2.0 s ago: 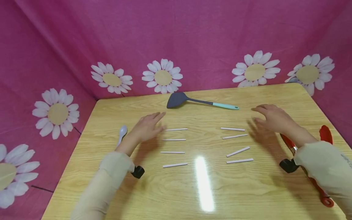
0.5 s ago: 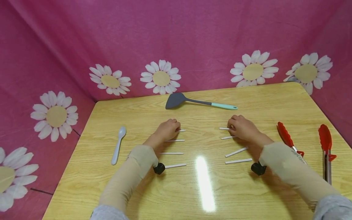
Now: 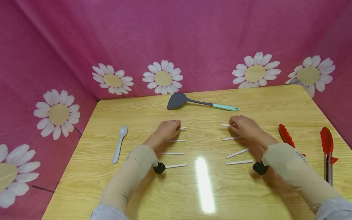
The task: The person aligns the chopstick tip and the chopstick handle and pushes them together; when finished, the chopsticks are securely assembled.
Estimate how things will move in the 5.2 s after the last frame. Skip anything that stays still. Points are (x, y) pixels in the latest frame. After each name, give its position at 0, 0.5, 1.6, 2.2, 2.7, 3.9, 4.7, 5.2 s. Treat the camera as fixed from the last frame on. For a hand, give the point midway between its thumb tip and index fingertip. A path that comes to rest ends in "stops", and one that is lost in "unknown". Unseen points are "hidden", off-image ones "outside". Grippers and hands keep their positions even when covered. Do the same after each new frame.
white chopstick tip: (180, 128) (186, 127) (195, 130) (197, 129) (199, 129) (198, 131) stops
white chopstick handle: (229, 125) (222, 125) (215, 128) (214, 128) (216, 129) (213, 130) stops
left hand: (181, 128) (189, 126) (199, 129) (199, 129) (201, 130) stops
right hand: (230, 126) (223, 125) (215, 129) (215, 129) (215, 129) (213, 130) stops

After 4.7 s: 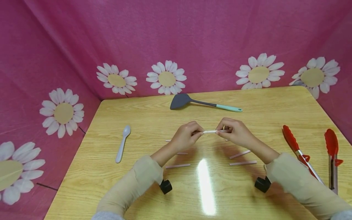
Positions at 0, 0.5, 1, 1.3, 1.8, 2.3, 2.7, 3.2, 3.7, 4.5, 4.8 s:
white chopstick tip: (202, 132) (203, 132) (203, 132) (202, 132) (195, 133) (168, 135) (153, 142) (153, 154) (155, 150) stops
white chopstick handle: (217, 131) (217, 131) (217, 131) (216, 130) (208, 132) (183, 127) (160, 130) (154, 135) stops
white chopstick tip: (168, 141) (168, 141) (168, 141) (168, 141) (168, 141) (168, 141) (168, 141) (168, 141) (168, 141) (189, 140) (190, 141)
white chopstick tip: (227, 141) (227, 141) (227, 141) (227, 141) (227, 141) (227, 141) (227, 141) (227, 141) (227, 141) (237, 138) (237, 139)
left hand: (204, 132) (205, 133) (206, 133) (205, 132) (198, 133) (171, 136) (157, 142) (156, 144) (164, 134) (189, 140) (188, 140)
right hand: (217, 132) (217, 133) (217, 132) (216, 130) (213, 131) (226, 126) (232, 128) (235, 129) (236, 129) (233, 138) (234, 139)

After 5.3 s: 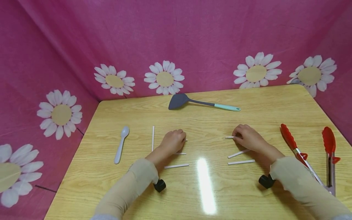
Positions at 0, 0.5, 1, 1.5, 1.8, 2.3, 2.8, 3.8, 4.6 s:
white chopstick tip: (186, 140) (187, 137) (190, 137) (193, 137) (195, 137) (199, 138) (196, 138) (185, 142) (173, 142)
white chopstick tip: (233, 137) (231, 134) (227, 133) (222, 134) (221, 136) stops
left hand: (186, 139) (189, 137) (196, 137) (201, 136) (203, 136) (205, 136) (201, 136) (188, 138) (183, 164)
right hand: (233, 136) (231, 133) (226, 132) (222, 133) (221, 134) stops

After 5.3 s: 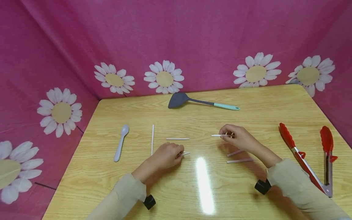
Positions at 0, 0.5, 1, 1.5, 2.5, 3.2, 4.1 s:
white chopstick handle: (184, 154) (190, 141) (195, 136) (197, 135) (200, 135) stops
left hand: (183, 153) (192, 139) (197, 135) (199, 135) (203, 135) stops
right hand: (221, 135) (220, 135) (218, 135) (217, 135) (216, 135) stops

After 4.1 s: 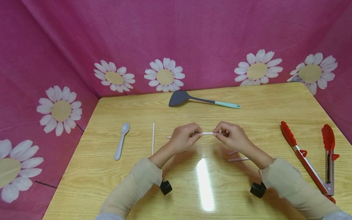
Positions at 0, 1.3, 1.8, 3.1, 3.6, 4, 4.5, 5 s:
white chopstick tip: (217, 133) (212, 134) (165, 121) (146, 132) (146, 135) stops
white chopstick handle: (202, 133) (194, 136) (157, 136) hidden (143, 155) stops
white chopstick tip: hidden (178, 150) (178, 150) (178, 150) (178, 150) (180, 149) (180, 149) (186, 144)
white chopstick handle: (233, 152) (233, 152) (233, 152) (233, 152) (239, 149) (238, 150) (236, 148) (229, 141)
left hand: (204, 134) (190, 136) (161, 137) (158, 141) (180, 148) (182, 147) (182, 147) (189, 143)
right hand: (214, 133) (219, 134) (230, 133) (238, 140) (240, 146) (240, 149) (239, 147) (231, 141)

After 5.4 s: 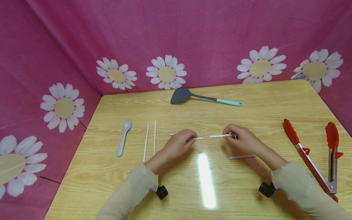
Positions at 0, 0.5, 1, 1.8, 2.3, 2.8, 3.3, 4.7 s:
white chopstick tip: (195, 139) (197, 138) (197, 137) (199, 137) (200, 138) (201, 138) (201, 138) (182, 141)
white chopstick handle: (222, 136) (218, 136) (217, 136) (219, 136) (219, 137) (219, 137) (218, 137) (196, 133)
left hand: (198, 138) (200, 138) (200, 137) (202, 137) (203, 137) (203, 138) (203, 138) (184, 141)
right hand: (224, 135) (221, 135) (220, 136) (218, 136) (219, 137) (218, 137) (217, 137) (229, 138)

